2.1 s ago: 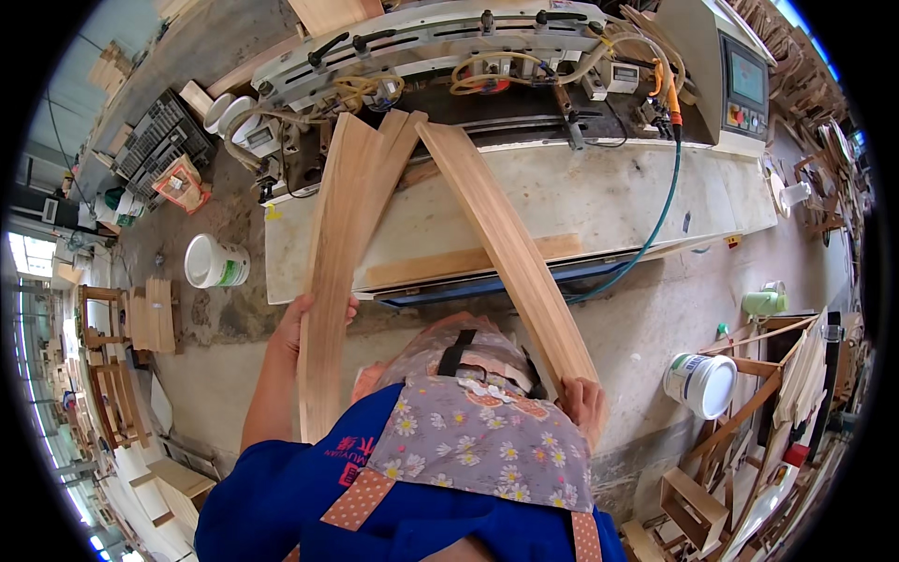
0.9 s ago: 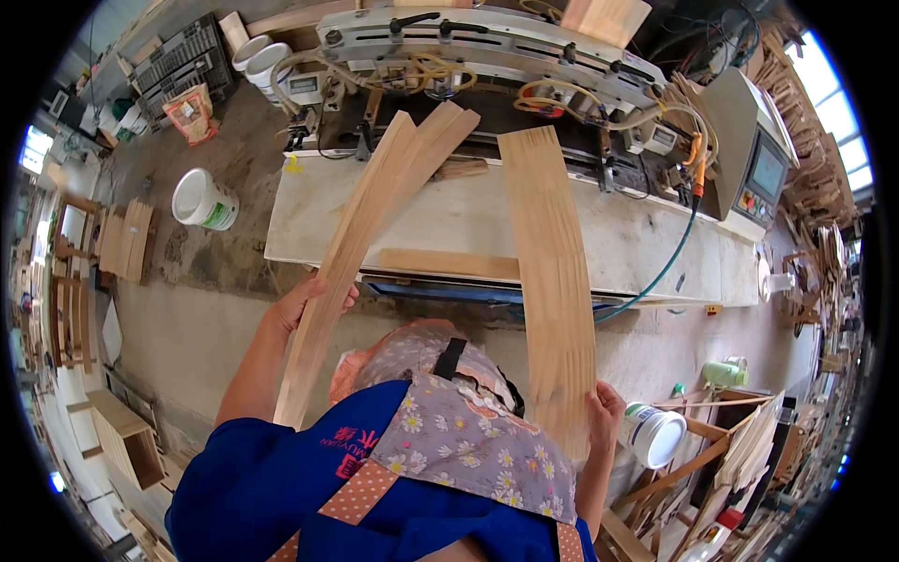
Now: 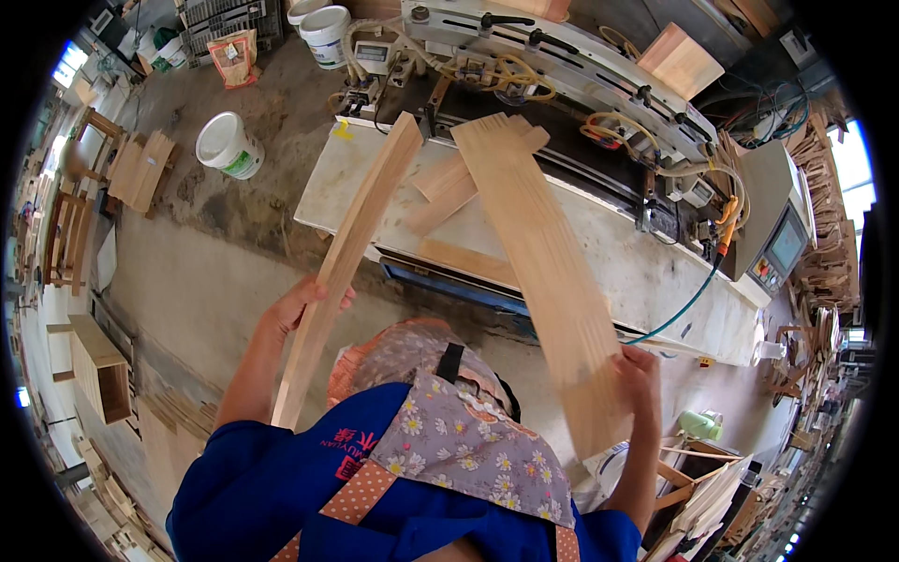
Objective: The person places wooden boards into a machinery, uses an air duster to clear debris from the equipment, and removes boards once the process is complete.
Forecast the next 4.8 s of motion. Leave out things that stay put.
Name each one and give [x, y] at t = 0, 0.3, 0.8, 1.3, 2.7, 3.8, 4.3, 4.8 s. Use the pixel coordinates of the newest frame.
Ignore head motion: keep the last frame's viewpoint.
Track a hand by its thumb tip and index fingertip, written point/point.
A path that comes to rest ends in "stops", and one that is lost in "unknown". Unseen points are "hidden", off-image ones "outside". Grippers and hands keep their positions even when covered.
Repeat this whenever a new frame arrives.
long wooden board: [553, 267] [599, 285] [521, 256] [464, 227] [478, 208] stops
long wooden board: [341, 260] [343, 255] [350, 251] [356, 251] [418, 434] [529, 354] [582, 283] [606, 259]
left hand: [321, 290]/[348, 285] [333, 268]/[351, 264] [338, 272]/[356, 265] [323, 308]/[338, 293] [451, 460]/[459, 437] [527, 446]/[561, 445] [573, 314]/[614, 325] [678, 41]/outside
right hand: [615, 357]/[608, 351] [668, 385]/[664, 378] [570, 350]/[563, 341] [474, 298]/[480, 299] [497, 489]/[487, 479] [507, 497]/[507, 488] [559, 428]/[561, 412] [657, 339]/[664, 328]

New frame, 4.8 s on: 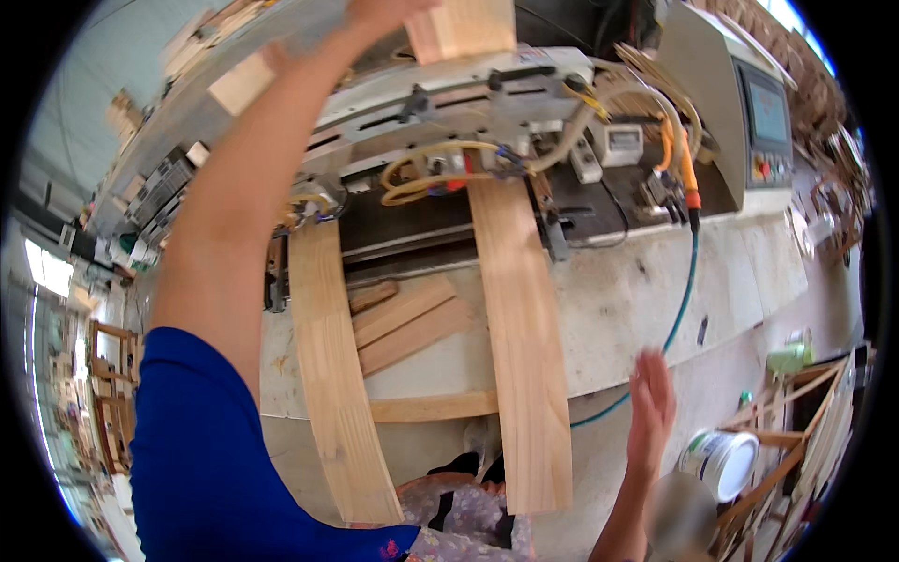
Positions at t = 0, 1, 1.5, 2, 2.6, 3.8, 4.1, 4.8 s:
long wooden board: [527, 337] [527, 337] [527, 337] [527, 337] [530, 340] [532, 326] [538, 318] [531, 341]
short wooden strip: [413, 336] [413, 336] [413, 336] [413, 336] [413, 336] [413, 336] [406, 338] [439, 319]
left hand: outside outside outside outside [542, 292]/[508, 250] [543, 262]/[509, 222] [454, 341]/[439, 312] [413, 250]/[417, 227]
right hand: [643, 384]/[656, 352] [650, 213]/[677, 215] [677, 212]/[674, 212] [612, 309]/[601, 308] [565, 414]/[561, 429] [572, 384]/[574, 404] [597, 379]/[590, 387] [512, 411]/[530, 372]

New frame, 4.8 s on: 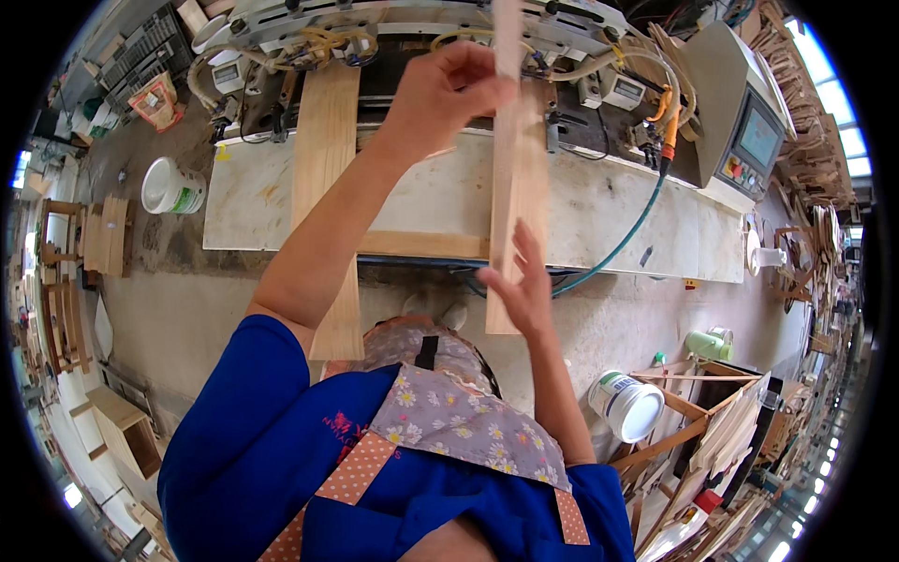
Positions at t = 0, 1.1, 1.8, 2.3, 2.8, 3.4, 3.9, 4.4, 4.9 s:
long wooden board: [320, 190] [320, 190] [320, 190] [320, 190] [320, 190] [320, 190] [320, 190] [320, 190] [334, 205]
long wooden board: [528, 204] [521, 201] [516, 203] [518, 203] [521, 205] [522, 200] [516, 196] [518, 205] [486, 177]
short wooden strip: [506, 140] [483, 137] [484, 132] [483, 113] stops
left hand: [509, 87]/[506, 77] [479, 126]/[481, 107] [474, 199]/[482, 144] [476, 162]/[485, 111] [506, 185]/[504, 201] [504, 188]/[498, 198] [502, 190]/[501, 203] [498, 186]/[491, 198] [317, 267]/[323, 277]
right hand: [499, 257]/[519, 230] [536, 289]/[529, 287] [527, 284]/[519, 287] [530, 283]/[521, 291] [531, 282]/[521, 292] [621, 198]/[609, 198] [644, 158]/[645, 157] [523, 145]/[527, 134] [393, 166]/[391, 136]

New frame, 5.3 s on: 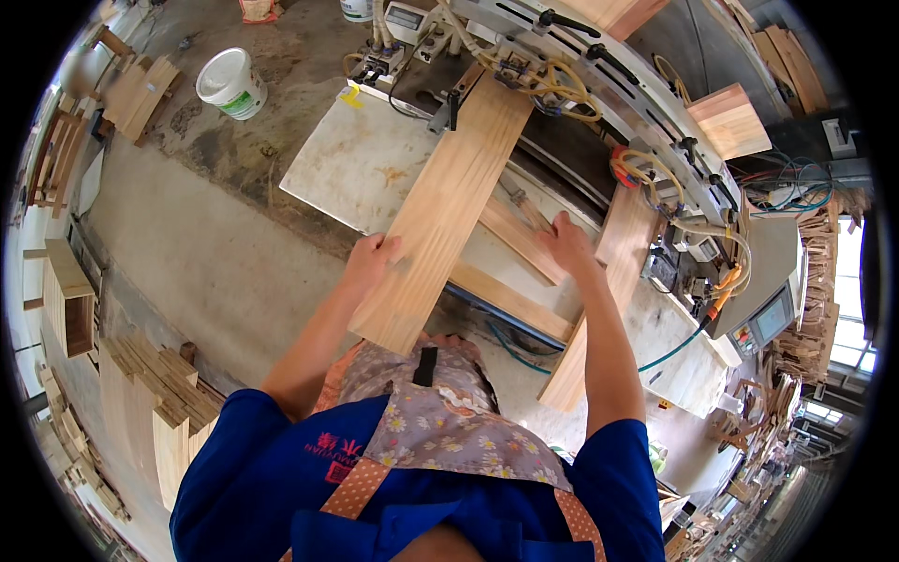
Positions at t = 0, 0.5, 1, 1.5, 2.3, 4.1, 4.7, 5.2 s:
short wooden strip: [520, 239] [520, 239] [520, 239] [513, 234] [518, 237] [494, 223] stops
wooden-handled scraper knife: [528, 208] [498, 232] [368, 186] [335, 144] stops
left hand: [398, 239]/[399, 250] [399, 228]/[398, 241] [370, 199]/[376, 204] [388, 207]/[384, 215] [399, 225]/[399, 234] [374, 262]/[379, 270] stops
right hand: [544, 231]/[556, 232] [534, 282]/[522, 277] [412, 226]/[415, 217] [512, 239]/[524, 220] [509, 241]/[521, 222] [507, 184]/[511, 185] [480, 162]/[478, 174] [481, 162]/[477, 173]

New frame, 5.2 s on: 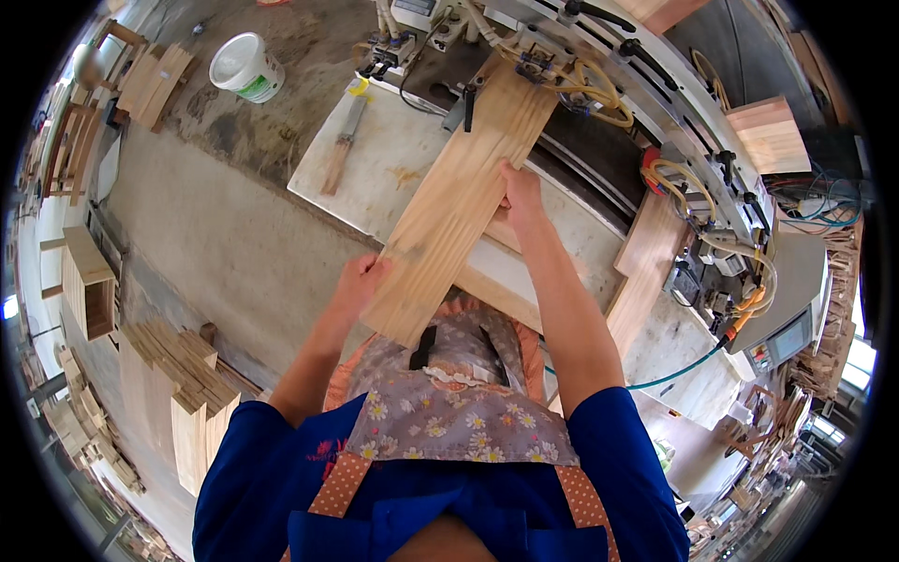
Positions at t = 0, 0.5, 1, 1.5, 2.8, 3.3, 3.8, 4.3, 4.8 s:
long wooden board: [452, 200] [456, 203] [435, 201] [418, 184] [454, 202] stops
short wooden strip: [506, 232] [506, 232] [506, 232] [506, 232] [606, 196] [584, 165] [594, 173] [580, 215] [578, 176]
left hand: [387, 261]/[388, 273] [389, 253]/[383, 249] [515, 140]/[517, 107] [516, 123]/[518, 95] [522, 142]/[526, 109] stops
right hand: [501, 160]/[497, 171] [498, 166]/[494, 173] [489, 158]/[480, 173] [538, 197]/[548, 189] [591, 225]/[612, 221] [569, 159]/[593, 154] [591, 230]/[605, 210] [624, 224]/[625, 203] [534, 190]/[576, 158]

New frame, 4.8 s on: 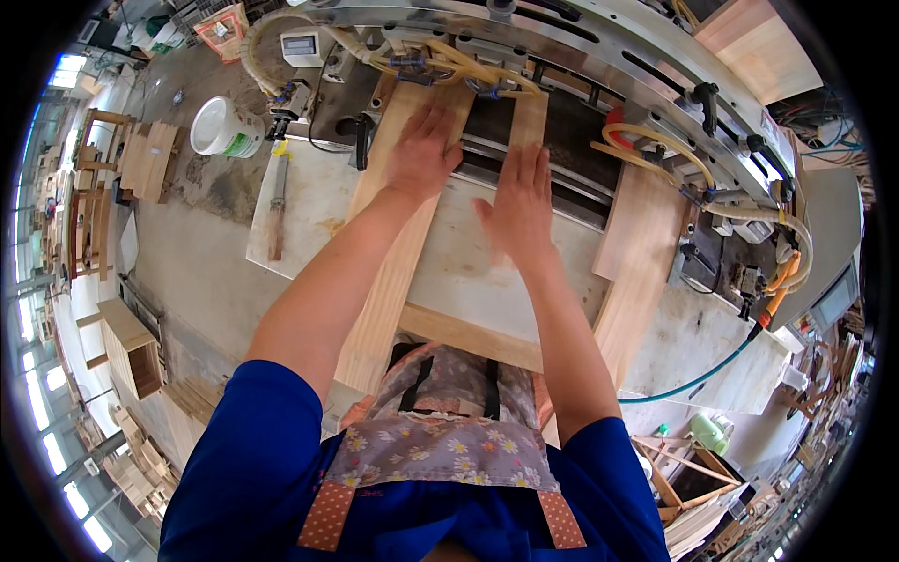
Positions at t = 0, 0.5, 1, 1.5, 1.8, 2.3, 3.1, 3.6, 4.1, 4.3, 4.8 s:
long wooden board: [635, 295] [635, 295] [635, 295] [635, 295] [635, 295] [635, 295] [635, 295] [635, 295] [635, 295] [635, 295] [584, 293]
short wooden strip: [520, 171] [468, 160] [472, 130] [479, 128] stops
wooden-handled scraper knife: [278, 205] [278, 205] [278, 205] [278, 205] [278, 205] [278, 205] [285, 203] [290, 202] [304, 196] stops
left hand: [454, 144]/[448, 111] [451, 136]/[448, 114] [450, 137]/[448, 115] [453, 133]/[451, 111] [446, 153]/[445, 128] [375, 225]/[377, 229] [297, 155]/[300, 156] [294, 238]/[283, 219] [349, 233]/[331, 206] [518, 322]/[524, 291] [560, 304]/[555, 278]
right hand: [478, 200]/[515, 149] [457, 229]/[482, 163] [474, 169]/[497, 107] [428, 208]/[423, 217] [429, 191]/[425, 204] [440, 188]/[434, 194] [439, 186]/[439, 191] [444, 235]/[444, 246] [534, 343]/[537, 336] [614, 376]/[614, 371] [770, 354]/[782, 354]

